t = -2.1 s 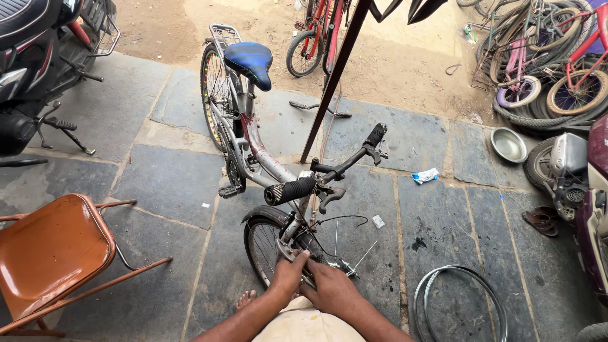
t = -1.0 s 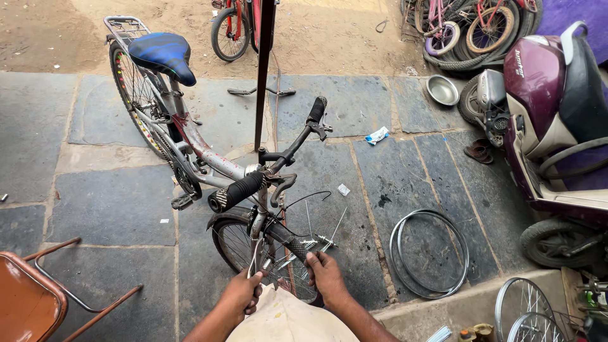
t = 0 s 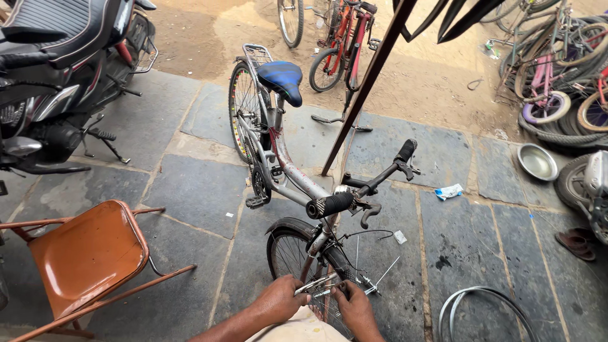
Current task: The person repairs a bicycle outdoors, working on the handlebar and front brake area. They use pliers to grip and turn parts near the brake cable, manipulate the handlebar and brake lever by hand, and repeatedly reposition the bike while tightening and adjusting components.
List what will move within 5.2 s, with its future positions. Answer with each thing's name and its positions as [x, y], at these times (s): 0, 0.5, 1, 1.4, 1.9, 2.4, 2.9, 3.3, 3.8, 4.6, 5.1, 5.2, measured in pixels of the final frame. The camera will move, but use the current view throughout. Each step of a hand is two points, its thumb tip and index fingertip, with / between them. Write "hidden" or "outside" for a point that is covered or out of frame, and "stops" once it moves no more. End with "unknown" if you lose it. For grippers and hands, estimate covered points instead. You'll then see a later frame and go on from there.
silver bicycle with blue saddle: [302, 181] [302, 181] [302, 181] [302, 181] [302, 181] [285, 185] [293, 194] [279, 187] [276, 172] [256, 182] [265, 193] [267, 192]
metal pliers: [315, 284] [302, 288] [300, 283] [291, 276] [335, 212] [351, 207] [357, 215] [329, 198] [311, 172] [274, 202] [305, 203] [309, 201]
left hand: [308, 300]/[302, 296] [292, 303]/[288, 307] [286, 282]/[288, 263] [277, 263]/[281, 237] [324, 232]/[334, 202] [356, 211]/[360, 205] [381, 207]/[369, 215] [355, 189]/[344, 195] [333, 160]/[327, 170] [302, 187]/[298, 201] [324, 214]/[325, 192] [329, 213]/[328, 189]
right hand: [333, 288]/[338, 291] [314, 294]/[311, 289] [328, 290]/[310, 293] [312, 293]/[298, 297] [340, 272]/[345, 261] [344, 267]/[352, 245] [343, 285]/[337, 279] [331, 238]/[329, 245] [321, 212]/[320, 218] [272, 250]/[266, 259] [332, 258]/[329, 251] [332, 249]/[331, 241]

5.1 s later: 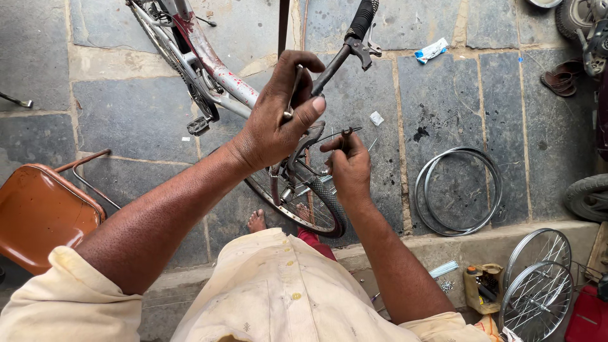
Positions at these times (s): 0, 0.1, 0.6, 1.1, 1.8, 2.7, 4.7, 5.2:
silver bicycle with blue saddle: [237, 90] [242, 89] [257, 82] [239, 77] [218, 71] [190, 81] hidden hidden
metal pliers: [294, 92] [298, 88] [326, 76] [294, 93] [265, 89] [222, 99] hidden hidden
left hand: [324, 102]/[319, 70] [330, 100]/[321, 64] [334, 88]/[332, 80] [314, 79]/[307, 70] [286, 77]/[281, 61] [245, 85]/[244, 75] unknown
right hand: [336, 150]/[331, 143] [335, 141]/[332, 131] [329, 128]/[319, 124] [317, 142]/[313, 144] [281, 119]/[274, 110] [265, 148]/[260, 159] [218, 186]/[209, 190] [184, 205]/[182, 209]

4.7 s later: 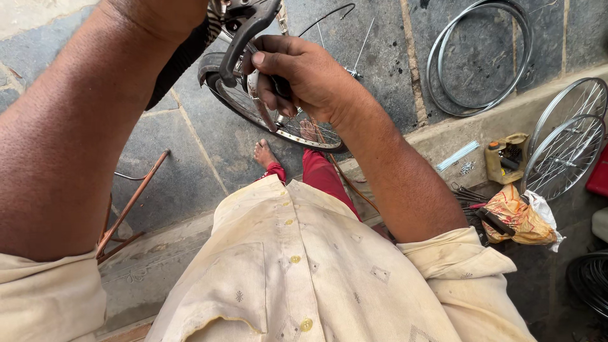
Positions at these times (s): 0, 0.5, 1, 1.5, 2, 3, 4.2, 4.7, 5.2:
silver bicycle with blue saddle: hidden hidden outside outside [119, 19] [160, 61] [160, 61] [160, 61] [141, 54]
metal pliers: hidden hidden outside outside [130, 37] hidden [192, 244] [205, 232] [184, 248]
right hand: [255, 55]/[242, 68] [215, 104]/[214, 113] [261, 30]/[266, 48] [249, 25]/[260, 34] [230, 98]/[237, 110] [241, 143]/[215, 122] [304, 190]/[300, 176] [214, 248]/[205, 241] [120, 167]/[95, 164]

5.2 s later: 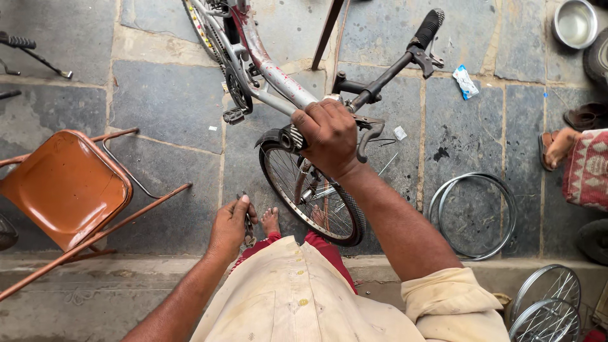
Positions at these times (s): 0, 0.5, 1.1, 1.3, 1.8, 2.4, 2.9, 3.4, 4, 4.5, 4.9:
silver bicycle with blue saddle: [290, 89] [275, 101] [268, 91] [269, 91] [290, 98] [290, 98] [290, 98] [290, 98] [283, 75] [270, 59] [270, 59]
metal pliers: [247, 223] [239, 232] [235, 215] [226, 213] [227, 243] [314, 247] [371, 237] [394, 230] [258, 122] [226, 99] [245, 121]
left hand: [246, 196]/[254, 213] [241, 221]/[245, 238] [240, 208]/[242, 227] [232, 208]/[234, 226] [232, 236]/[236, 251] [312, 226]/[321, 234] [358, 216]/[367, 221] [378, 226]/[376, 225] [275, 112]/[269, 111] [237, 80]/[239, 93] [247, 104]/[252, 114]
right hand: [294, 129]/[296, 118] [282, 161]/[277, 144] [258, 139]/[260, 128] [250, 128]/[254, 121] [271, 196]/[288, 176] [316, 265]/[318, 244] [384, 259]/[378, 245] [417, 252]/[405, 229] [352, 124]/[342, 90] [305, 151]/[306, 147] [300, 146]/[295, 141]

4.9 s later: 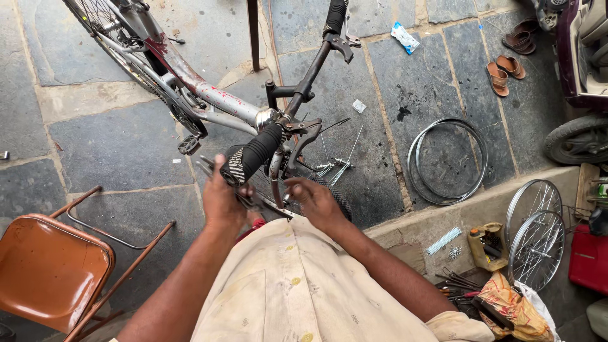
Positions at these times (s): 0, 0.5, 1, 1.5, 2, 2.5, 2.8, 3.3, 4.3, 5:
silver bicycle with blue saddle: [228, 103] [257, 120] [241, 129] [231, 111] [229, 111] [219, 114] [222, 116] [225, 116] [222, 120] [218, 120]
metal pliers: [223, 181] [290, 150] [253, 165] [239, 151] [231, 154] [218, 159] [224, 158] [225, 156] [214, 162] [211, 160]
left hand: [219, 162]/[229, 170] [305, 158]/[286, 138] [272, 172]/[259, 154] [257, 157]/[246, 142] [252, 159]/[243, 144] [241, 163]/[233, 150] [247, 161]/[239, 147] [246, 160]/[237, 147] [237, 167]/[230, 152] [234, 165]/[229, 152]
right hand: [294, 190]/[286, 182] [374, 129]/[369, 109] [348, 83]/[336, 59] [292, 107]/[284, 92] [286, 148]/[277, 118] [273, 156]/[268, 122] [286, 151]/[268, 120] [286, 150]/[268, 116] [314, 144]/[311, 111] [295, 153]/[312, 124]

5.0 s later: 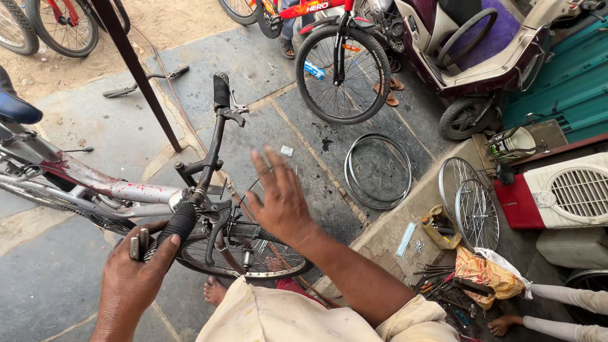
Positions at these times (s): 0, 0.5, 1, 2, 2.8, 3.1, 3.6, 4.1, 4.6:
silver bicycle with blue saddle: [138, 192] [140, 201] [137, 204] [153, 201] [160, 190] [161, 188] [146, 188] [148, 185] [124, 210]
metal pliers: [140, 245] [145, 249] [149, 247] [159, 246] [152, 246] [154, 245] [101, 256] [142, 248] [137, 262]
left hand: [175, 239]/[164, 226] [181, 243]/[168, 230] [184, 243]/[173, 230] [196, 241]/[183, 228] [190, 239]/[178, 228] [191, 237]/[178, 225] [152, 247]/[142, 233] [177, 240]/[160, 230] [167, 253]/[153, 253]
right hand: [248, 196]/[255, 154] [218, 227]/[194, 193] [222, 221]/[190, 198] [266, 179]/[258, 167] [253, 222]/[241, 191] [249, 226]/[236, 191] [571, 223]/outside [323, 218]/[325, 201] [225, 207]/[201, 195]

